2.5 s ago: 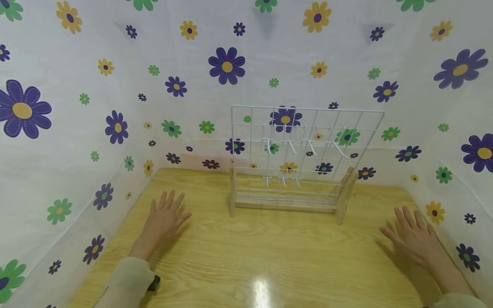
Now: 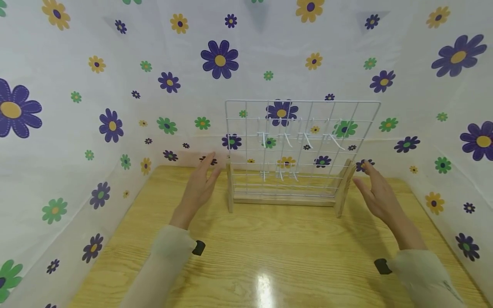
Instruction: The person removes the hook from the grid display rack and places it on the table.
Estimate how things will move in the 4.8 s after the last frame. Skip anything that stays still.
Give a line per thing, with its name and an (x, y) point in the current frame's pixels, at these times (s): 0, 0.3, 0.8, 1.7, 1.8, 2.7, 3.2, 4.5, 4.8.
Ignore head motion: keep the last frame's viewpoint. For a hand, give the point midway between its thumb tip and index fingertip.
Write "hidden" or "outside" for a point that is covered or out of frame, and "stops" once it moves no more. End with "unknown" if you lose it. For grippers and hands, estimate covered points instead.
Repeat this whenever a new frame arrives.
white wire display hook: (333, 137) (333, 137) (333, 137) (333, 137) (334, 137) (332, 134) (335, 128) (358, 161) (363, 166)
left hand: (220, 159) (224, 157) (229, 155) stops
right hand: (358, 168) (356, 165) (356, 157) (340, 145) (338, 146) (339, 142) (346, 133) (373, 167) (378, 172)

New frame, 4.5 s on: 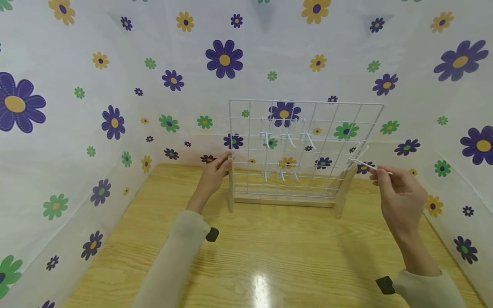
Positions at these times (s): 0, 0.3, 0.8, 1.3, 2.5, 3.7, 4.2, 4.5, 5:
white wire display hook: (360, 163) (364, 167) (366, 178) (369, 192) (364, 217) (359, 230) stops
right hand: (375, 168) (380, 174) (383, 185) (384, 197) (375, 218) (367, 230) (369, 235) (372, 239) (369, 248)

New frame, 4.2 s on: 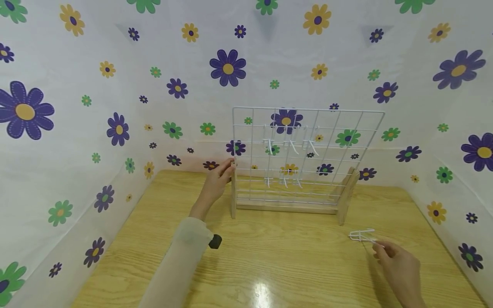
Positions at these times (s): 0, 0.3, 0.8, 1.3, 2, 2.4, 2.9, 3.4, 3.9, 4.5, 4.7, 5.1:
right hand: (373, 241) (375, 246) (373, 254) (371, 262) (369, 263) (369, 262) (374, 235) (361, 208) (345, 189) (328, 168) (323, 163) (317, 156)

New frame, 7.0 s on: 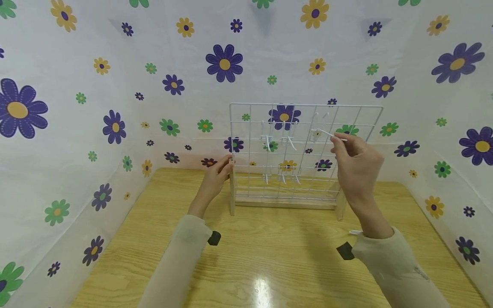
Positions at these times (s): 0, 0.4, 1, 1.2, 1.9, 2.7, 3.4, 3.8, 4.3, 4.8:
white wire display hook: (324, 132) (336, 140) (352, 155) (356, 163) (361, 186) (352, 216) (341, 226) (336, 229) (332, 230) (331, 232)
right hand: (332, 138) (346, 147) (364, 163) (368, 170) (372, 194) (361, 220) (348, 229) (342, 231) (340, 232) (340, 241)

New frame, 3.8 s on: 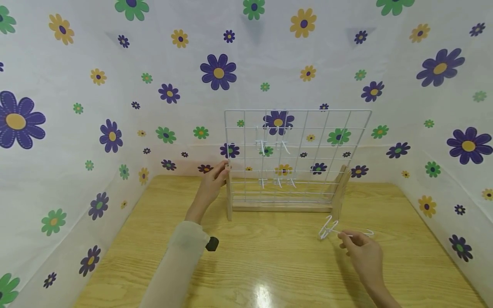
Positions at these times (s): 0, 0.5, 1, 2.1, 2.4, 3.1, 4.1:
white wire display hook: (331, 230) (328, 231) (326, 234) (324, 239) (324, 238) (326, 239) (324, 235)
right hand: (338, 232) (336, 234) (336, 242) (334, 253) (333, 252) (330, 252) (327, 215)

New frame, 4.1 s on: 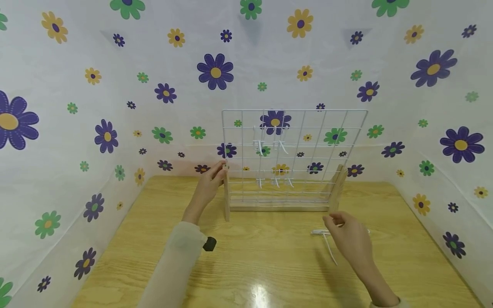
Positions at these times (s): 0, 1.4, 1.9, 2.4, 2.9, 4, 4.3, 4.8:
white wire display hook: (281, 144) (281, 144) (281, 144) (282, 141) (283, 136) (316, 144) (329, 155) (336, 174)
right hand: (324, 214) (292, 157) (284, 151) (287, 146) (292, 140) (330, 152) (342, 163) (349, 180)

